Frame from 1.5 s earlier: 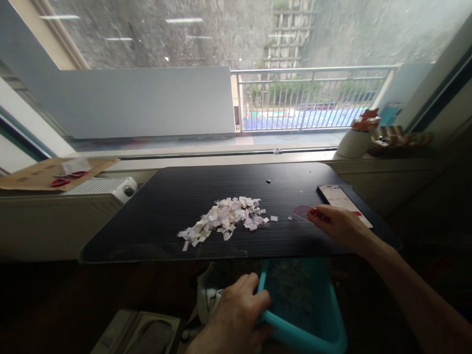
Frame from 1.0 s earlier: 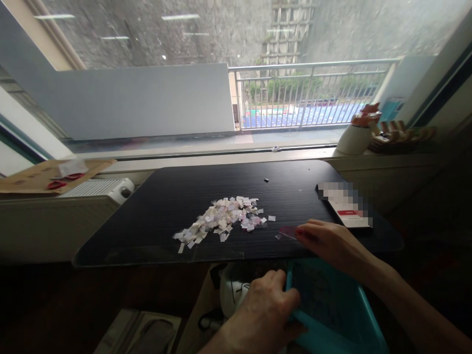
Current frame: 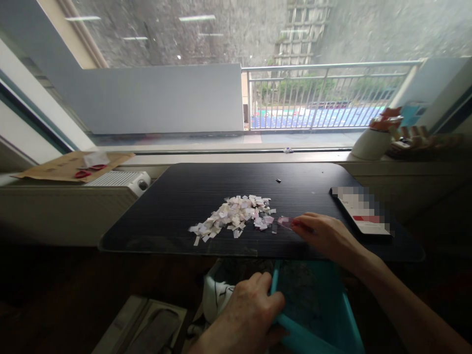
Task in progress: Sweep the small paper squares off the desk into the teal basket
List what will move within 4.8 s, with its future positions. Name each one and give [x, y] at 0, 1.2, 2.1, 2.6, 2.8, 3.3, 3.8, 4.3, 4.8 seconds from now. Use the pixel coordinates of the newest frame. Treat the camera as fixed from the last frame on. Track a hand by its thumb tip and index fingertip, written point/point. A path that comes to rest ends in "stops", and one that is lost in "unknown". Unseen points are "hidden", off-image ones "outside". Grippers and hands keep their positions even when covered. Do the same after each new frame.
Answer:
teal plastic basket: [313, 307] [288, 305] [305, 305] [270, 298] stops
pink transparent protractor: [289, 224] [297, 235] [298, 217] [292, 252] [282, 220] [285, 237] [280, 243] [283, 237] [282, 240]
left hand: [279, 336]/[276, 314] [245, 330]/[247, 324] [265, 337]/[262, 324] [235, 320]/[235, 318] [235, 326]/[233, 321] [236, 332]/[234, 324] [240, 331]/[235, 324] stops
right hand: [294, 230]/[292, 232] [303, 239]/[307, 248] [304, 224]/[301, 223] [307, 250]/[303, 257] [291, 226]/[288, 228] [295, 239]/[291, 242] [292, 250]/[288, 254] [295, 241]/[289, 242] [298, 243]/[292, 245]

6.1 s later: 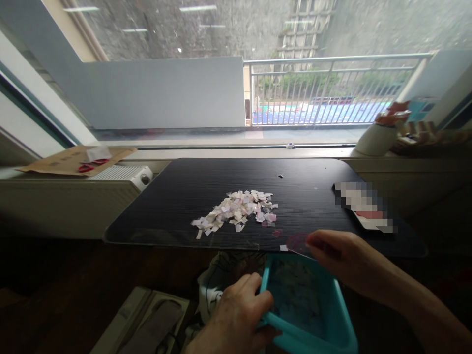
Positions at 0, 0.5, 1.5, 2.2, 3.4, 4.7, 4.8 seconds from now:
teal plastic basket: [304, 301] [307, 304] [337, 307] [333, 306] [320, 301] [278, 299] [278, 300]
pink transparent protractor: [299, 244] [294, 244] [285, 248] [271, 236] [276, 233] [286, 221] [284, 227]
left hand: [267, 333]/[266, 316] [266, 327]/[264, 315] [301, 342]/[292, 314] [297, 346]/[289, 315] [285, 335]/[278, 311] [238, 335]/[238, 327] [238, 334]/[238, 328]
right hand: [311, 249]/[313, 259] [311, 247]/[303, 252] [298, 245]/[293, 250] [286, 238]/[281, 243] [289, 236]/[283, 239] [292, 228]/[291, 232] [294, 230]/[293, 233]

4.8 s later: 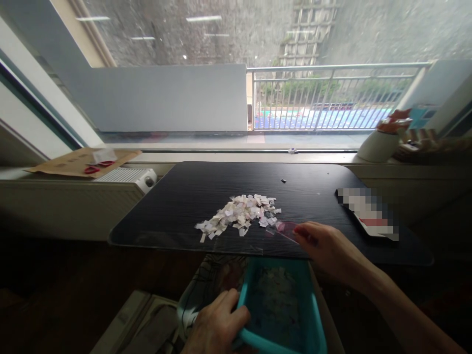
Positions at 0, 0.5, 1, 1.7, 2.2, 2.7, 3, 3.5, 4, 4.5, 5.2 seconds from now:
teal plastic basket: [282, 306] [280, 306] [279, 306] [279, 306] [280, 306] [292, 311] [330, 313] [350, 318] [346, 312] stops
pink transparent protractor: [288, 231] [299, 232] [301, 228] [313, 229] [318, 229] [288, 235] [291, 238] [286, 245] [292, 232] [287, 249] [288, 244]
left hand: [241, 340]/[241, 334] [240, 342]/[240, 335] [237, 342]/[241, 334] [234, 341]/[242, 332] [237, 339]/[244, 331] [254, 347]/[254, 332] [282, 337]/[280, 336] [308, 349]/[296, 332] [298, 333]/[295, 329] [302, 333]/[293, 326] outside/[294, 325]
right hand: [299, 235]/[297, 238] [306, 236]/[305, 240] [308, 230]/[307, 234] [318, 232]/[318, 239] [324, 232]/[324, 239] [300, 237]/[296, 239] [303, 241]/[302, 249] [302, 250]/[299, 257] [301, 237]/[297, 240] [300, 251]/[298, 259] [302, 248]/[297, 255]

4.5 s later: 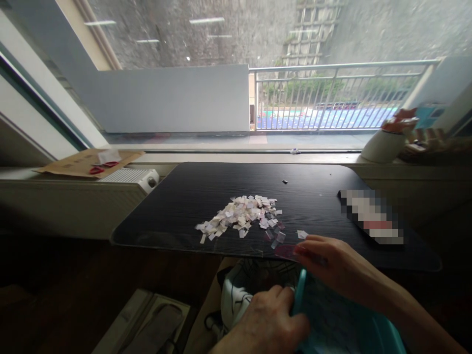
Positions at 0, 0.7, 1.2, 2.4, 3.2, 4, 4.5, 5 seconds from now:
teal plastic basket: [347, 318] [347, 317] [340, 317] [330, 315] [305, 309] [342, 314] [347, 318] [344, 317]
pink transparent protractor: [288, 252] [288, 246] [286, 256] [318, 243] [288, 237] [287, 237] [287, 247] [278, 240]
left hand: [302, 337]/[293, 330] outside/[294, 329] outside/[290, 326] [288, 350]/[280, 327] [261, 335]/[255, 327] outside/[292, 329] outside/[295, 332] outside/[293, 333]
right hand: [300, 253]/[298, 262] [302, 251]/[297, 258] [299, 254]/[294, 262] [330, 249]/[327, 254] [300, 243]/[295, 247] [298, 240]/[292, 243] [300, 253]/[294, 257] [292, 248]/[285, 250]

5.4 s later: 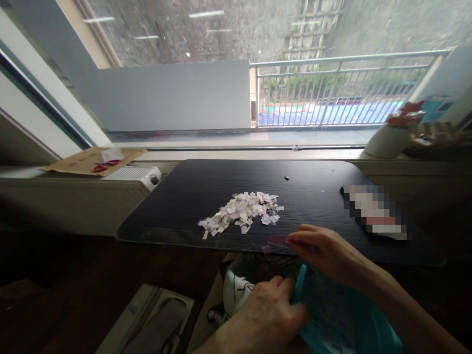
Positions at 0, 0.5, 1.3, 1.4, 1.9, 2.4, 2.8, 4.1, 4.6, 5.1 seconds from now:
teal plastic basket: [347, 313] [334, 306] [332, 306] [332, 306] [332, 306] [336, 309] [337, 309] [281, 296] [285, 297] [289, 297]
pink transparent protractor: [280, 241] [286, 221] [284, 225] [283, 226] [283, 228] [285, 238] [287, 241] [287, 213] [289, 215] [286, 218]
left hand: outside/[295, 326] [298, 353]/[286, 322] [292, 348]/[286, 321] [292, 347]/[286, 322] [293, 348]/[287, 319] [296, 349]/[290, 321] [299, 346]/[290, 319] [245, 333]/[244, 321] unknown
right hand: [296, 250]/[291, 254] [295, 226]/[292, 230] [296, 232]/[291, 235] [295, 232]/[289, 234] [295, 233]/[290, 237] [296, 239]/[289, 243] [301, 248]/[293, 252] [293, 215]/[292, 214] [295, 217]/[294, 219] [292, 220]/[290, 221]

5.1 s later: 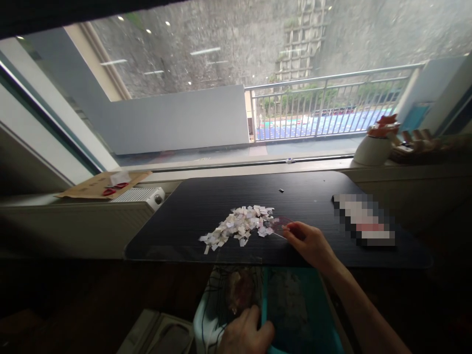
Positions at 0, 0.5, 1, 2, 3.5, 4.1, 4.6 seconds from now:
teal plastic basket: [290, 310] [294, 311] [295, 310] [295, 313] [300, 314] [286, 308] [290, 309]
pink transparent protractor: [280, 229] [280, 231] [276, 240] [281, 233] [260, 247] [293, 237] [290, 235]
right hand: [286, 231]/[285, 231] [284, 234]/[284, 234] [280, 240]/[279, 242] [283, 237]/[283, 238] [268, 256]/[267, 262] [296, 240]/[296, 242] [298, 237]/[298, 240]

